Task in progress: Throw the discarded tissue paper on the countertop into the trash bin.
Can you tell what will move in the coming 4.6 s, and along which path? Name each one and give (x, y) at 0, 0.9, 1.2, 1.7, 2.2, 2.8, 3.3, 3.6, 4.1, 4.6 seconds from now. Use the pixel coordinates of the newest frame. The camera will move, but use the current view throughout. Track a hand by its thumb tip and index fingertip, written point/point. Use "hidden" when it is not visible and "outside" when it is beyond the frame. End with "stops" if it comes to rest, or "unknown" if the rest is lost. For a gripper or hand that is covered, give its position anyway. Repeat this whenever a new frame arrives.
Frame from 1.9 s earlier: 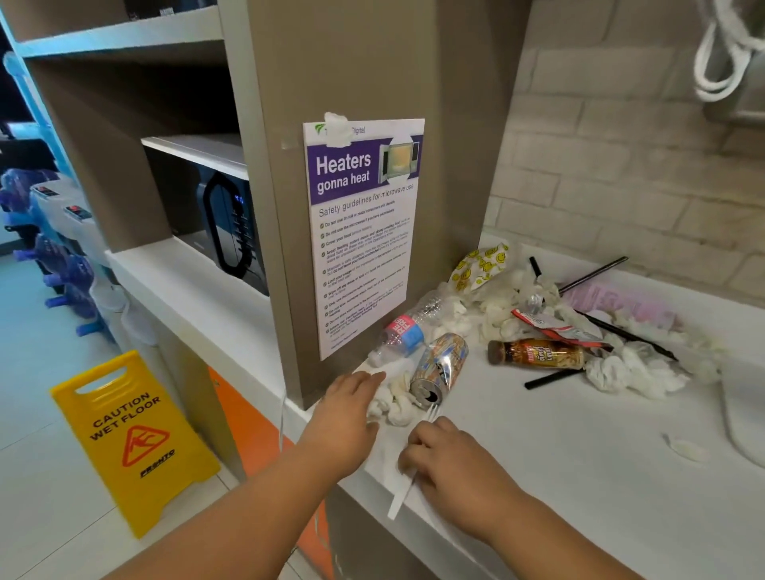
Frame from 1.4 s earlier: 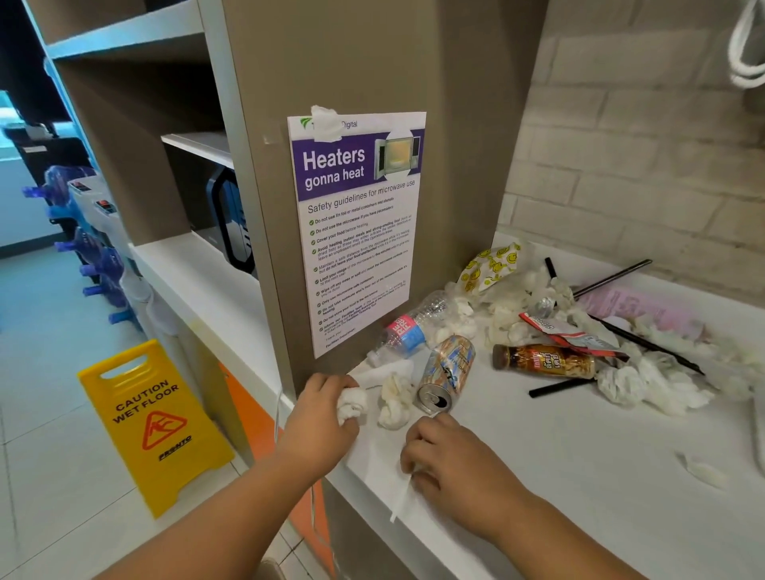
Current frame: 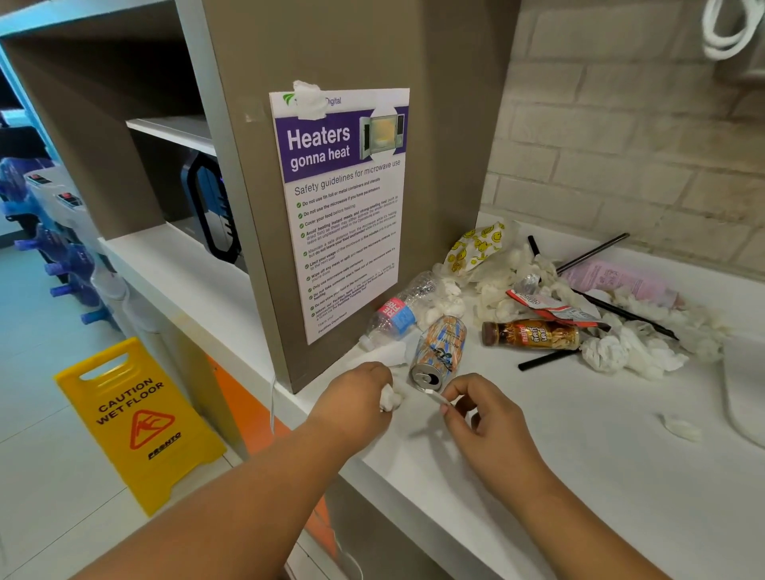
crumpled white tissue: hidden (203, 480) (171, 532) (170, 573) outside outside outside outside outside hidden
crumpled white tissue: (390, 397) (241, 469) (210, 521) (203, 569) outside outside outside outside outside hidden
white plastic fork: (436, 397) (266, 466) (232, 531) (245, 555) hidden hidden hidden hidden hidden hidden
left hand: (398, 399)/(387, 395) (216, 490)/(210, 469) (172, 546)/(170, 523) (175, 565)/(168, 563) outside outside outside outside (163, 524)/(170, 515) (261, 432)/(270, 423)
right hand: (444, 407)/(443, 405) (266, 465)/(261, 468) (238, 521)/(227, 500) (258, 551)/(240, 552) outside outside outside (264, 572)/(257, 567) (248, 471)/(234, 464) (385, 416)/(373, 407)

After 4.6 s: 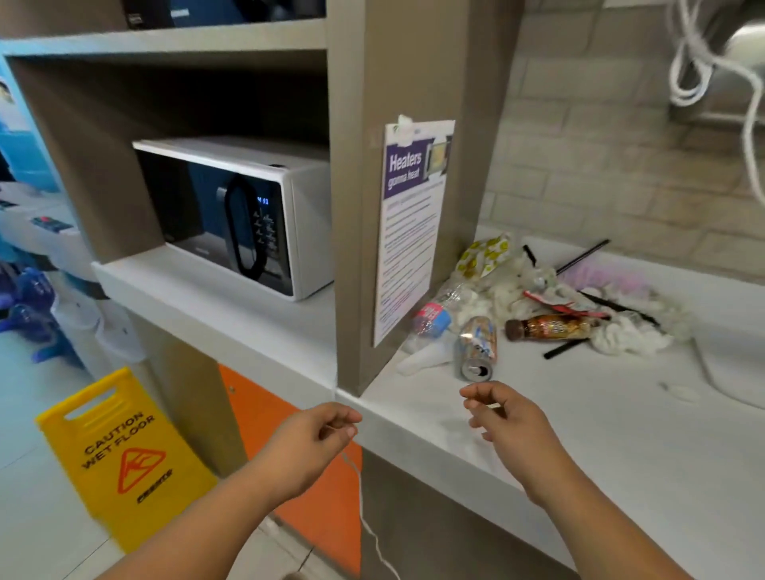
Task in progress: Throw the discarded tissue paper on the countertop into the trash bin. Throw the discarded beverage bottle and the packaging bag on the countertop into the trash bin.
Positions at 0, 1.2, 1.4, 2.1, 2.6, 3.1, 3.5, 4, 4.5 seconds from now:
orange and blue drink can: (477, 348) (490, 345) (492, 346) (479, 328) (322, 433) outside outside outside outside
small brown coffee bottle: (550, 328) (542, 336) (542, 341) (524, 320) (406, 414) outside outside outside outside
left hand: (354, 429)/(362, 420) (500, 368)/(479, 329) (495, 365)/(480, 330) (478, 354)/(468, 309) (318, 471)/(312, 411) outside/(211, 563) outside outside outside
right hand: (471, 399)/(459, 393) (539, 331)/(516, 304) (541, 355)/(526, 340) (529, 316)/(528, 278) (409, 405)/(398, 367) (315, 577)/(302, 561) outside outside outside

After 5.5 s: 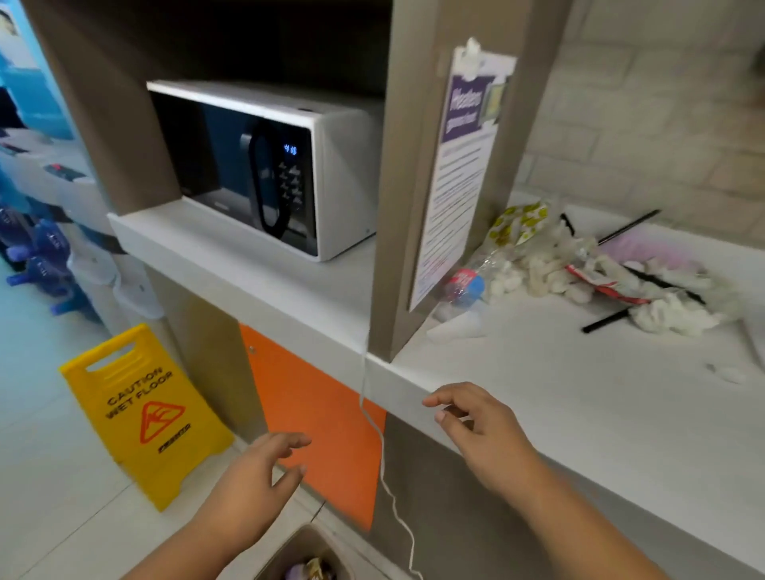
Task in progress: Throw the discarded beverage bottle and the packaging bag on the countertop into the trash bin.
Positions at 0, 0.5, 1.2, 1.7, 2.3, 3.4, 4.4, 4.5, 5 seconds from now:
clear water bottle with pink and blue label: (467, 285) (467, 285) (472, 282) (481, 272) (508, 258) (244, 528) outside outside outside
red snack wrapper: (606, 281) (606, 281) (596, 282) (581, 282) (609, 248) (345, 513) (312, 572) stops
left hand: (305, 465)/(316, 442) (454, 368)/(471, 354) (480, 304)/(464, 274) (472, 296)/(469, 274) (498, 290)/(493, 264) (228, 537)/(237, 518) outside outside outside/(272, 575)
right hand: (441, 413)/(423, 410) (581, 351)/(567, 344) (625, 309)/(619, 280) (612, 295)/(600, 272) (646, 258)/(638, 243) (354, 505)/(337, 497) outside/(321, 579) outside (340, 568)/(327, 559)

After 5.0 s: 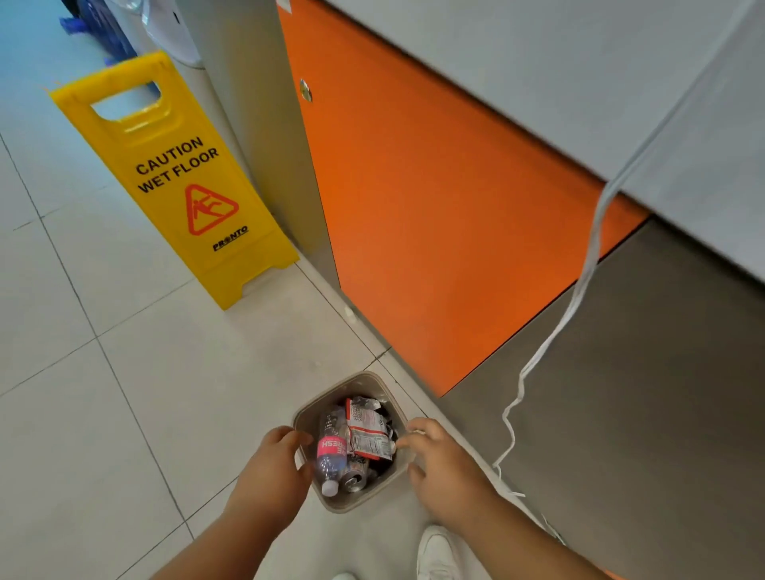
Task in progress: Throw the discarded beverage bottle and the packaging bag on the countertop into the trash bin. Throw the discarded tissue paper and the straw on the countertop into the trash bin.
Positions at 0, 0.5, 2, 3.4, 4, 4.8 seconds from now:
left hand: (311, 458)/(314, 432) (286, 458)/(286, 435) unknown
right hand: (409, 458)/(391, 438) (497, 453)/(462, 442) unknown

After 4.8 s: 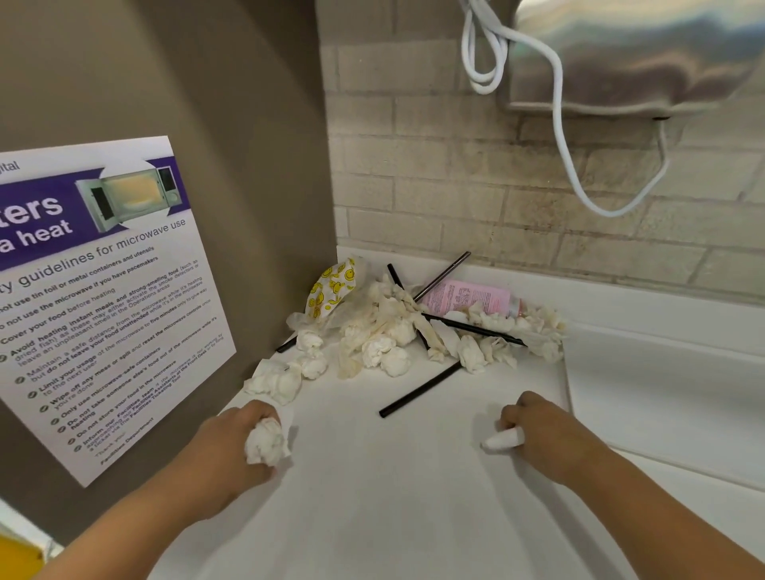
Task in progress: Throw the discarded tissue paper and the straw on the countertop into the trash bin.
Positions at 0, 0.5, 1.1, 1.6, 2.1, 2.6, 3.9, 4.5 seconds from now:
crumpled white tissue wad: (265, 442) (214, 484) outside outside outside outside hidden hidden
flat white tissue piece: (285, 447) (238, 458) outside outside outside outside hidden hidden
large crumpled white tissue: (503, 439) (410, 444) outside outside outside outside stops
left hand: (277, 471)/(276, 431) (242, 509)/(236, 457) outside outside outside outside outside (240, 465)/(255, 446)
right hand: (505, 440)/(498, 435) (398, 464)/(389, 459) outside outside outside outside outside (404, 445)/(392, 447)

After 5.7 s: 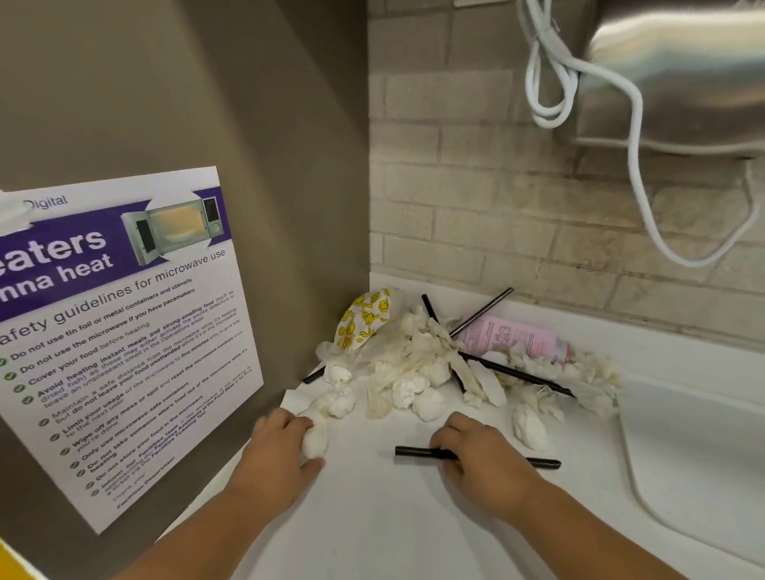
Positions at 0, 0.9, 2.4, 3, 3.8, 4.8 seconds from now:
black straw: (476, 458) (519, 426) outside outside outside outside
crumpled white tissue ball: (311, 431) (293, 405) outside outside outside outside
small crumpled white tissue: (528, 425) hidden outside outside outside outside
left hand: (327, 451)/(314, 412) (314, 417)/(308, 393) outside outside outside outside
right hand: (442, 450)/(424, 441) (519, 438)/(521, 421) outside outside outside outside

